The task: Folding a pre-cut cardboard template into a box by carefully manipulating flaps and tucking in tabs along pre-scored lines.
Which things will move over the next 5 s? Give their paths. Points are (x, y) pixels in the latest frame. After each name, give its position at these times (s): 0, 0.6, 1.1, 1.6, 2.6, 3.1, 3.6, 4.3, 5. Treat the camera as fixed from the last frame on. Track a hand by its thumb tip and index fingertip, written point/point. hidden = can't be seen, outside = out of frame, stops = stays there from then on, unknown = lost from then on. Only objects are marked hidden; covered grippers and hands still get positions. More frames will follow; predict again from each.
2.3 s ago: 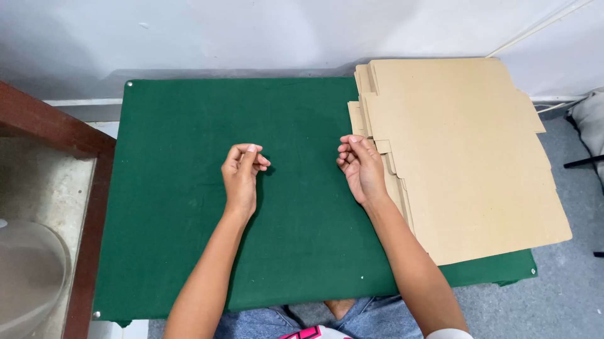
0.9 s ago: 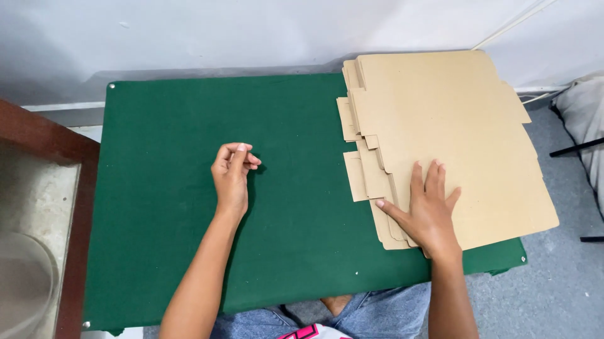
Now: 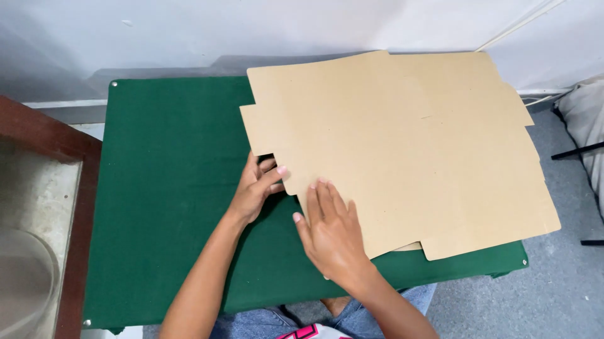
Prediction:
flat pre-cut brown cardboard box template: (340, 153) (317, 155) (310, 147) (283, 102) (288, 156) (279, 160) (278, 158) (276, 159) (272, 158)
left hand: (285, 169)/(271, 141) (237, 151)/(234, 139) (258, 170)/(230, 123) (229, 148)/(180, 97) (289, 226)/(316, 203) (304, 194)/(296, 161) (303, 170)/(298, 141) (321, 166)/(326, 135) (325, 151)/(324, 129)
right hand: (295, 216)/(310, 186) (368, 180)/(388, 157) (349, 192)/(363, 169) (363, 174)/(389, 148) (421, 157)/(405, 146) (371, 180)/(390, 158) (364, 163)/(387, 158) (368, 176)/(369, 132) (384, 151)/(348, 132)

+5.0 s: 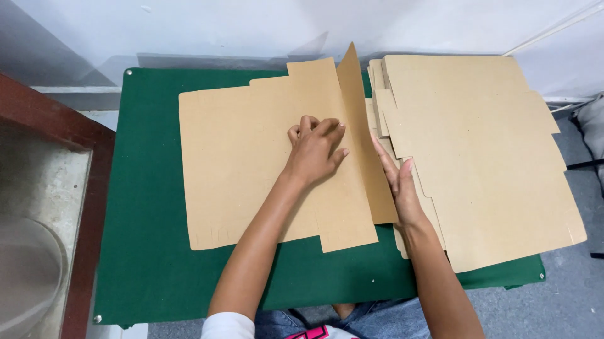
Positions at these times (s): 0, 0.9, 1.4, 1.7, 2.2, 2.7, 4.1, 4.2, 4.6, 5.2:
left hand: (343, 153)/(343, 130) (327, 130)/(322, 95) (346, 126)/(337, 104) (347, 120)/(340, 98) (348, 112)/(342, 98) (352, 145)/(340, 110) (350, 139)/(340, 103) (350, 139)/(339, 102) (348, 140)/(332, 113) (351, 180)/(339, 148)
right hand: (412, 160)/(372, 135) (311, 203)/(321, 161) (304, 209)/(322, 161) (305, 212)/(323, 161) (314, 207)/(325, 171) (333, 191)/(345, 158) (333, 194)/(347, 170) (335, 188)/(346, 169) (343, 171)/(346, 158) (348, 138)/(347, 122)

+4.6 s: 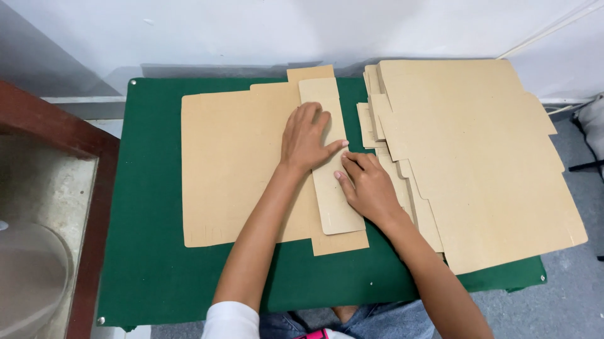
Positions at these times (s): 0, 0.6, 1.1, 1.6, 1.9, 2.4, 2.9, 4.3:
left hand: (343, 144)/(327, 118) (346, 183)/(335, 152) (344, 183)/(334, 153) (352, 213)/(350, 193) (350, 210)/(349, 191) (349, 209)/(344, 207) (352, 214)/(352, 206) (348, 200)/(335, 160)
right hand: (338, 174)/(341, 161) (344, 142)/(342, 126) (336, 112)/(336, 102) (339, 113)/(336, 103) (339, 132)/(337, 102) (339, 163)/(336, 133) (339, 169)/(341, 134) (337, 115)/(337, 99)

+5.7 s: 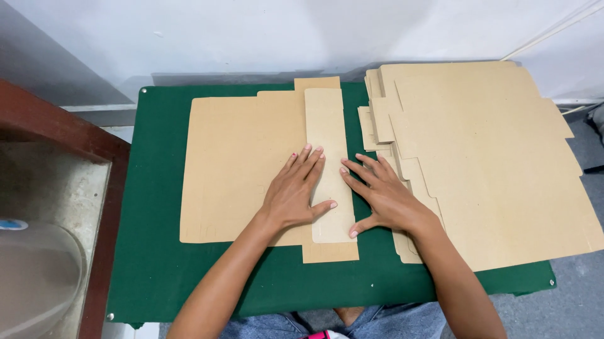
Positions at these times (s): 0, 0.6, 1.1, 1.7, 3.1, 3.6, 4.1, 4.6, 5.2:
flat pre-cut brown cardboard box template: (277, 168) (277, 168) (278, 168) (276, 167) (280, 168) (280, 171) (280, 170) (284, 180) (281, 183)
left hand: (337, 204)/(325, 158) (343, 209)/(341, 183) (338, 206)/(350, 191) (339, 206)/(347, 189) (339, 188)/(329, 158) (338, 192)/(335, 171) (334, 185)/(336, 167) (358, 113)/(343, 114) (350, 105)/(336, 113)
right hand: (346, 242)/(337, 171) (350, 187)/(339, 172) (340, 150)/(334, 134) (336, 129)/(336, 103) (333, 161)/(337, 124) (337, 149)/(344, 121) (338, 138)/(344, 138) (347, 141)/(344, 135) (346, 149)/(341, 147)

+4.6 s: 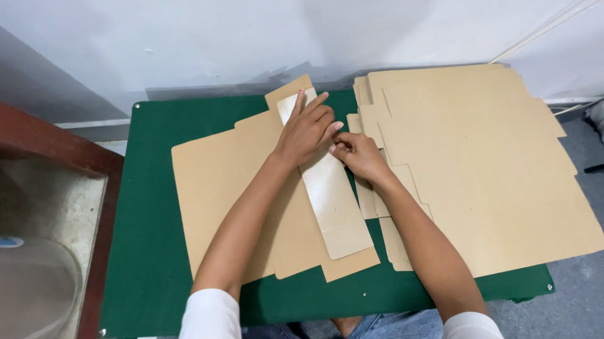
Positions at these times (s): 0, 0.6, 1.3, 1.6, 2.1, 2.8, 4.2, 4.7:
flat pre-cut brown cardboard box template: (274, 190) (272, 193) (258, 183) stops
left hand: (343, 123)/(330, 123) (337, 115)/(324, 122) (315, 169)/(317, 151) (317, 180)/(317, 158) (320, 181)/(318, 164) (317, 177)/(316, 162) (311, 177)/(300, 176) (352, 237)/(336, 202)
right hand: (336, 150)/(333, 144) (334, 158)/(330, 156) (329, 149)/(324, 151) (324, 134)/(324, 137) (326, 133)/(326, 144) (324, 120)/(329, 130) (323, 206)/(332, 175) (335, 190)/(334, 174)

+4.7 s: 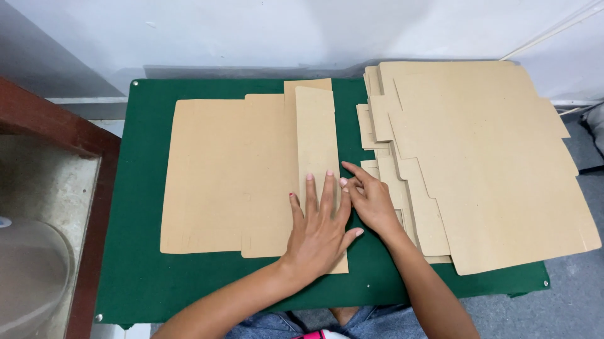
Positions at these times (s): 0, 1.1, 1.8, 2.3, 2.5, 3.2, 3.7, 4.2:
flat pre-cut brown cardboard box template: (266, 174) (282, 164) (284, 156) (286, 153) (286, 154) (276, 157) stops
left hand: (362, 229)/(346, 192) (231, 207)/(186, 189) (287, 199)/(261, 166) (371, 230)/(352, 181) (343, 261)/(338, 204) (314, 252)/(302, 229) (343, 245)/(341, 223) (337, 227)/(335, 214)
right hand: (343, 180)/(342, 164) (367, 186)/(355, 155) (369, 180)/(359, 155) (382, 172)/(372, 156) (386, 171)/(379, 156) (385, 223)/(368, 215) (376, 226)/(363, 216) (367, 214)/(367, 211)

